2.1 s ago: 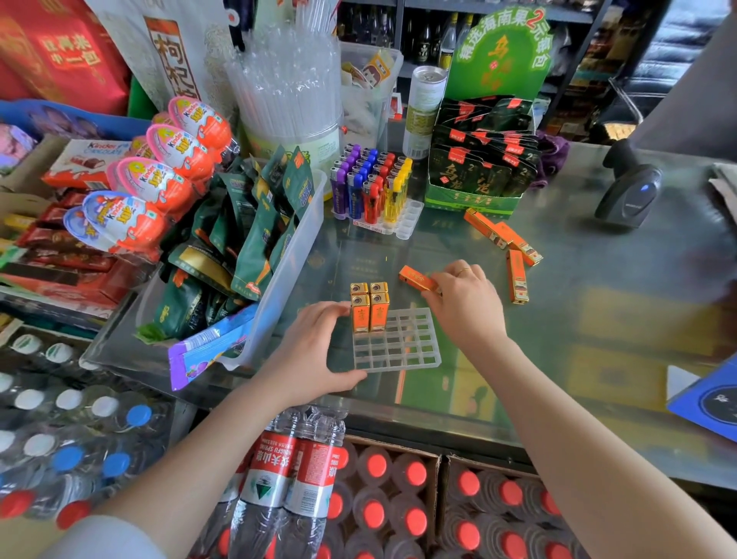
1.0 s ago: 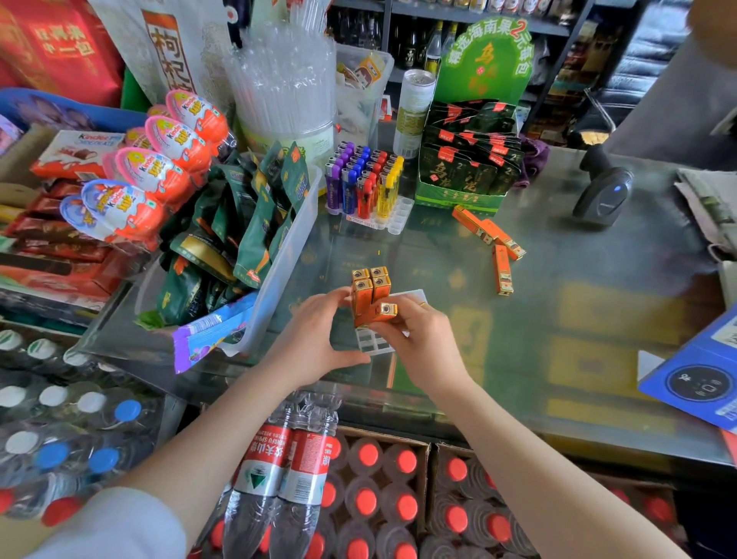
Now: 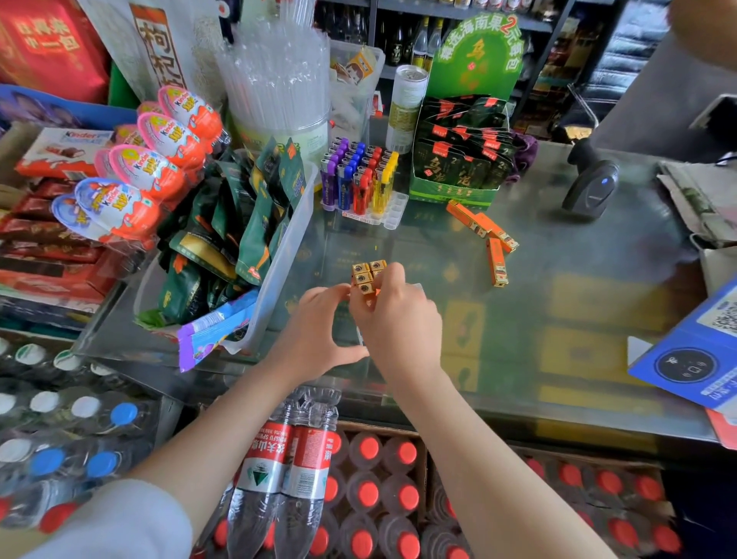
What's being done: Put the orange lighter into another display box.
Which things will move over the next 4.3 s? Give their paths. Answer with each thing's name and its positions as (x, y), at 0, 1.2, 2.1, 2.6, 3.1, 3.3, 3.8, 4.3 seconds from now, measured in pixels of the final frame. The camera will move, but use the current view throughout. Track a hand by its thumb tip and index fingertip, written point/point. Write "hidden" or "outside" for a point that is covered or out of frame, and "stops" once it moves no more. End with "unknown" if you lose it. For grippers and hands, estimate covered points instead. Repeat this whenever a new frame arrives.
orange lighter: (366, 293) (378, 282) stops
orange lighter: (496, 262) (446, 265) (385, 301) (382, 296) (400, 268) stops
orange lighter: (466, 218) (466, 218) (466, 218) (466, 218) (459, 209) (455, 208) (442, 240) (401, 291)
clear plastic grid tray: hidden (403, 308) (384, 327) (380, 325) (408, 296) (409, 292) (408, 293) (397, 302)
left hand: (371, 345)/(361, 298) (379, 337)/(370, 284) (367, 345)/(354, 284) (367, 344)/(355, 284) (384, 321)/(374, 263) stops
right hand: (360, 278)/(383, 283) (438, 278)/(445, 264) (380, 308)/(382, 297) (379, 309)/(397, 315) (461, 233)/(460, 210) (472, 229)/(464, 213) (440, 243)/(441, 239) (399, 299)/(400, 278)

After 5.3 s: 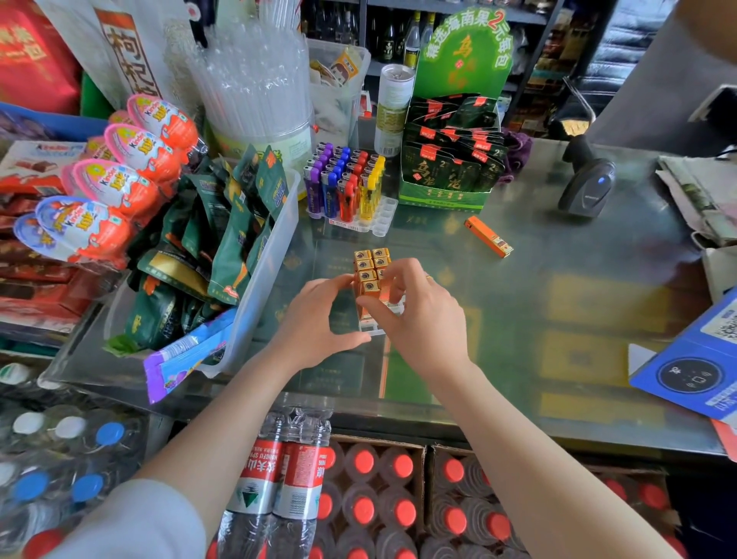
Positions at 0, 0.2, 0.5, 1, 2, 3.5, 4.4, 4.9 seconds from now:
orange lighter: (489, 236) (489, 236) (489, 236) (475, 226) (401, 295) (413, 259) stops
clear plastic grid tray: (374, 323) (370, 323) (394, 307) (398, 305) (387, 316) (422, 276) (423, 258) (360, 230)
tray of multicolored lighters: (348, 190) (348, 190) (348, 190) (348, 190) (348, 190) (348, 190) (357, 171) (355, 160)
left hand: (373, 330)/(359, 277) (373, 332)/(359, 279) (372, 334)/(358, 275) (372, 332)/(359, 277) (371, 335)/(355, 276) (345, 267)/(356, 229) (342, 209)/(348, 193) (323, 235)/(327, 226)
right hand: (360, 290)/(387, 269) (353, 280)/(382, 263) (424, 264)/(428, 267) (478, 239)/(478, 225) (392, 306)/(401, 294) (430, 298)/(425, 284) (433, 279)/(429, 267) (364, 246)/(361, 233)

